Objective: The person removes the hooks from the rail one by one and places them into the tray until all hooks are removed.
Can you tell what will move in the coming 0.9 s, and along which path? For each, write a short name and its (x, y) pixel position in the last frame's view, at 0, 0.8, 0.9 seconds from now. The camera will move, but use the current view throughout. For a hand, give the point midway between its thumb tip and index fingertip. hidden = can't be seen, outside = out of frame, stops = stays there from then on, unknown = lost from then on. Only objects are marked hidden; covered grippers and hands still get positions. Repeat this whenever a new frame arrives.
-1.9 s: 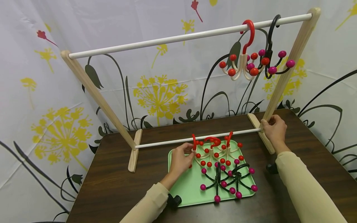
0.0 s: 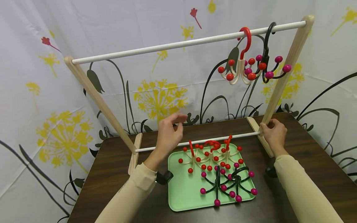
left hand: (177, 120) (223, 55) (226, 53)

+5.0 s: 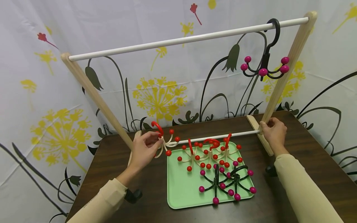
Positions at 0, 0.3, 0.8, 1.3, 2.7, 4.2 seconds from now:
cream hook with red top and red balls: (163, 141) (166, 151) (175, 155) (178, 155) (177, 160) (177, 160)
left hand: (156, 138) (159, 147) (167, 151) (170, 152) (163, 148) (248, 52)

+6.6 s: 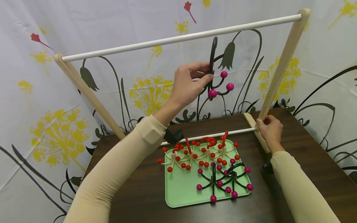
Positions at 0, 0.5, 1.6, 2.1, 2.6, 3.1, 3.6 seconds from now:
black hook with magenta balls: (211, 74) (192, 126) (180, 181) stops
left hand: (207, 71) (187, 123) (173, 178) (175, 179) (175, 179) (169, 179) (153, 171)

